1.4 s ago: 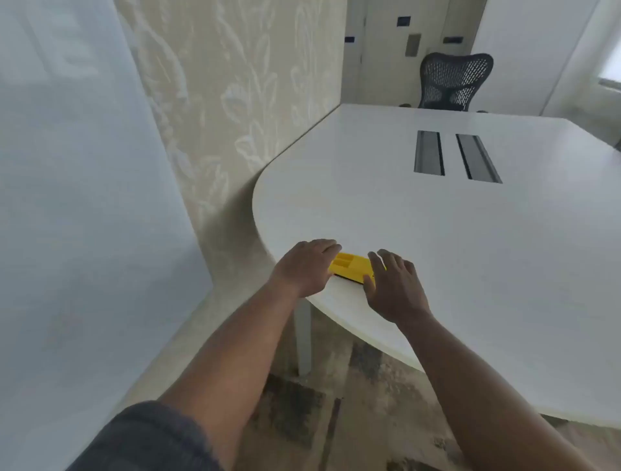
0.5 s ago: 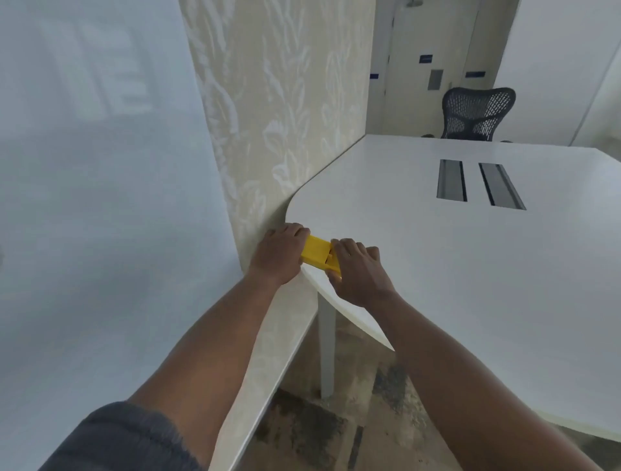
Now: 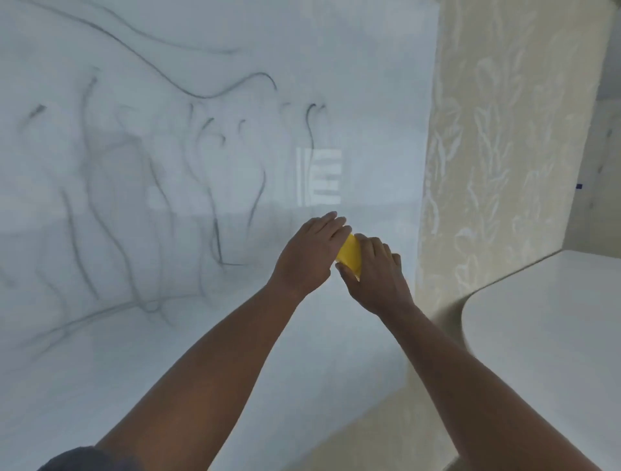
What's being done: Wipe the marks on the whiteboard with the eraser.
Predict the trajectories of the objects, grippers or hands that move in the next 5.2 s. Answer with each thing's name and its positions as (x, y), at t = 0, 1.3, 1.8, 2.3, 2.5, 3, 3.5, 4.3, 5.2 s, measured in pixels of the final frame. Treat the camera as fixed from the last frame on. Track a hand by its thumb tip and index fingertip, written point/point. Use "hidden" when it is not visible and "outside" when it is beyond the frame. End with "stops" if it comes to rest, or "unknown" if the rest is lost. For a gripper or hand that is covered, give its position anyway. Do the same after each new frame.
yellow whiteboard eraser: (350, 255) outside outside outside outside outside outside (239, 100) outside
left hand: (320, 254)/(343, 226) outside outside outside outside outside outside outside outside
right hand: (338, 264)/(356, 238) outside outside outside outside outside outside (224, 85)/(260, 108) outside

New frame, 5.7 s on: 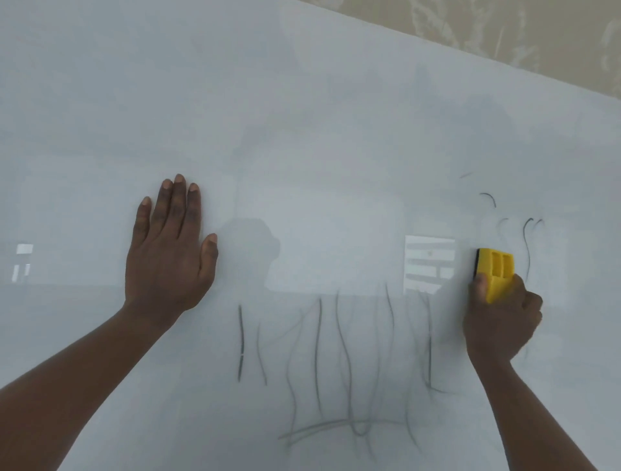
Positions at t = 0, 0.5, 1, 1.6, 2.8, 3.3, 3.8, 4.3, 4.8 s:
yellow whiteboard eraser: (494, 284) (314, 285) (260, 425) (474, 388) (506, 445) (512, 377) (334, 430) (465, 330) (494, 187)
left hand: (205, 234)/(186, 187) (200, 242)/(183, 195) (215, 273)/(197, 226) (217, 277)/(199, 228) (362, 276)/(347, 230) (335, 267)/(318, 222) (333, 268)/(316, 224) (402, 255)/(388, 212) (408, 246)/(392, 206)
right hand: (481, 277)/(510, 281) (301, 277)/(334, 261) (249, 424)/(280, 392) (461, 379)/(495, 389) (486, 434)/(520, 433) (498, 366)/(529, 365) (321, 434)/(341, 396) (456, 334)/(469, 305) (484, 193)/(511, 169)

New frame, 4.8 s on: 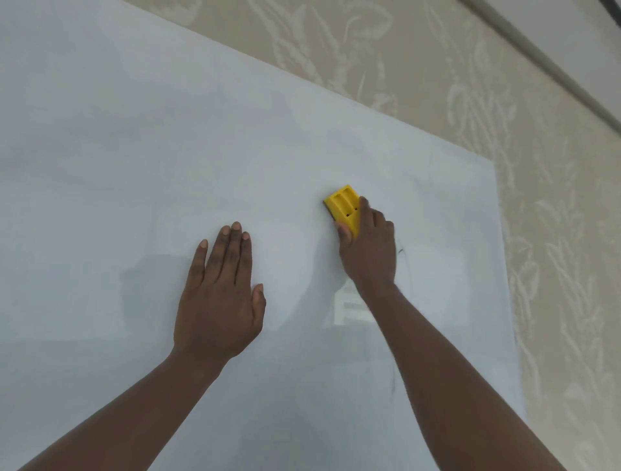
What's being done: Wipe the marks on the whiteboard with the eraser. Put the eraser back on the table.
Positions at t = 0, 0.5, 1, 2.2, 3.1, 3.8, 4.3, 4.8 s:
yellow whiteboard eraser: (351, 217) (418, 256) (383, 217) (374, 322) (261, 433) (138, 429) (164, 441) outside
left hand: (254, 281)/(238, 235) (255, 282)/(238, 234) (255, 282)/(239, 236) (253, 290)/(239, 241) (162, 392)/(166, 332) (87, 469)/(87, 411) outside/(88, 430) outside/(373, 461)
right hand: (341, 222)/(366, 199) (409, 249)/(432, 251) (384, 237)/(378, 205) (382, 346)/(367, 300) (246, 441)/(273, 395) (120, 468)/(148, 391) (216, 462)/(236, 400) outside

